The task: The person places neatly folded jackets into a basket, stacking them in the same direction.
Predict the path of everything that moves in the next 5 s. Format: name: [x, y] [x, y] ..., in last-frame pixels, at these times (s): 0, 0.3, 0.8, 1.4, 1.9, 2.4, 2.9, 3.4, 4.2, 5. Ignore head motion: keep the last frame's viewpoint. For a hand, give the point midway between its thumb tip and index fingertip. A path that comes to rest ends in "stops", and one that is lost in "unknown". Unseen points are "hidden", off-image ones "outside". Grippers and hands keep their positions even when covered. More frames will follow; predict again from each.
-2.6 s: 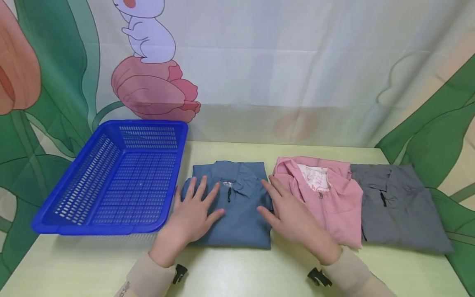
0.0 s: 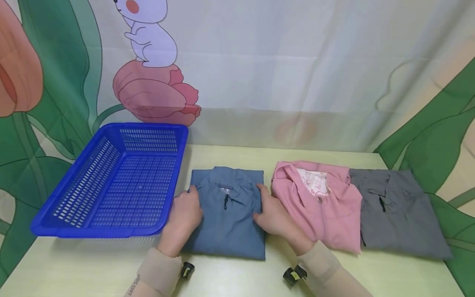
folded blue jacket: [226, 213] [225, 214] [225, 214] [227, 217] [231, 216] [234, 207] [238, 201] [225, 199] [191, 189] [180, 185]
left hand: [195, 193] [195, 195] [194, 192] [193, 188] [197, 183] [195, 175] [200, 180] [190, 176] [160, 164] [152, 163]
right hand: [249, 193] [251, 193] [250, 196] [252, 195] [257, 191] [260, 181] [262, 170] [252, 167] [228, 163] [217, 163]

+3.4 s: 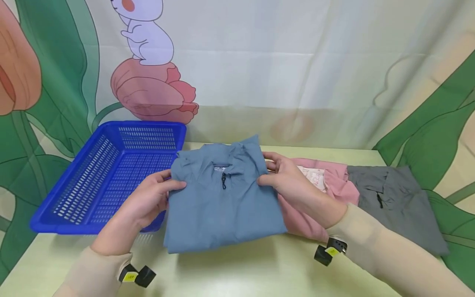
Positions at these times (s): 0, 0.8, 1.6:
folded blue jacket: [223, 196] [189, 187] [179, 183]
left hand: [188, 174] [158, 162] [150, 161]
right hand: [250, 165] [226, 161] [215, 160]

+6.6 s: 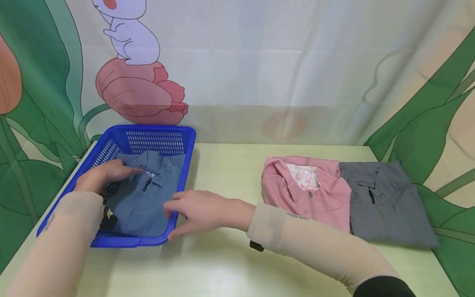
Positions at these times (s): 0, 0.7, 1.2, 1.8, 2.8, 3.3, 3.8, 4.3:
folded pink jacket: [308, 197] [308, 197] [308, 197] [308, 197] [308, 197] [306, 199] [304, 199] [294, 199]
left hand: [137, 165] [155, 154] [175, 148] [196, 164] [230, 204] [239, 219] [238, 216] [238, 211]
right hand: [173, 221] [179, 215] [205, 208] [228, 199] [279, 170] [281, 175] [278, 175] [268, 176]

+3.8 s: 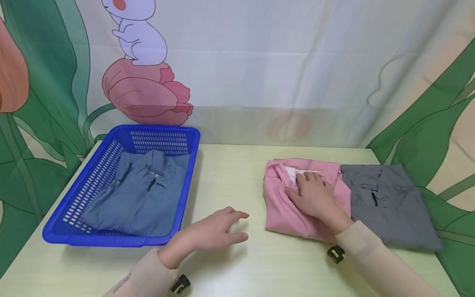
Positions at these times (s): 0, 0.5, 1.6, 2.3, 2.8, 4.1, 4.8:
folded pink jacket: [307, 200] [297, 201] [283, 203] [283, 204] stops
left hand: [242, 217] [242, 211] [238, 207] [236, 206] [236, 205] [242, 188] [243, 190]
right hand: [281, 176] [271, 177] [259, 181] [286, 181] [299, 186] [296, 190] [298, 191]

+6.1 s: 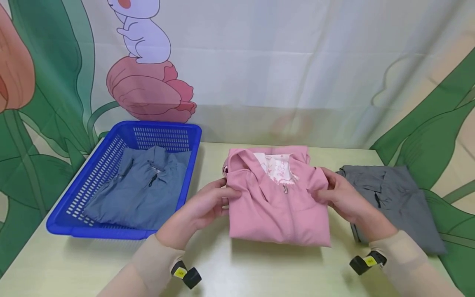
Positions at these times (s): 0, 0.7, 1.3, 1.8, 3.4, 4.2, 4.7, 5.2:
folded pink jacket: [278, 196] [265, 193] [247, 190] [228, 187] [173, 175] [148, 173] [139, 170] [126, 170]
left hand: [236, 183] [222, 180] [206, 176] [187, 174] [141, 160] unknown
right hand: [296, 180] [288, 174] [275, 170] [260, 168] [214, 159] [196, 157] [188, 156] [176, 156]

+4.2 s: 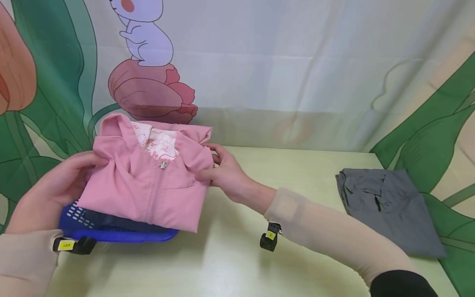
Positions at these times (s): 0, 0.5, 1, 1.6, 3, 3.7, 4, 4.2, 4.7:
folded pink jacket: [149, 175] [140, 173] [128, 172] [134, 176] [136, 188] stops
right hand: [197, 160] [190, 158] [177, 158] [177, 162] [215, 185] [239, 191] [251, 190] [262, 186] [284, 183]

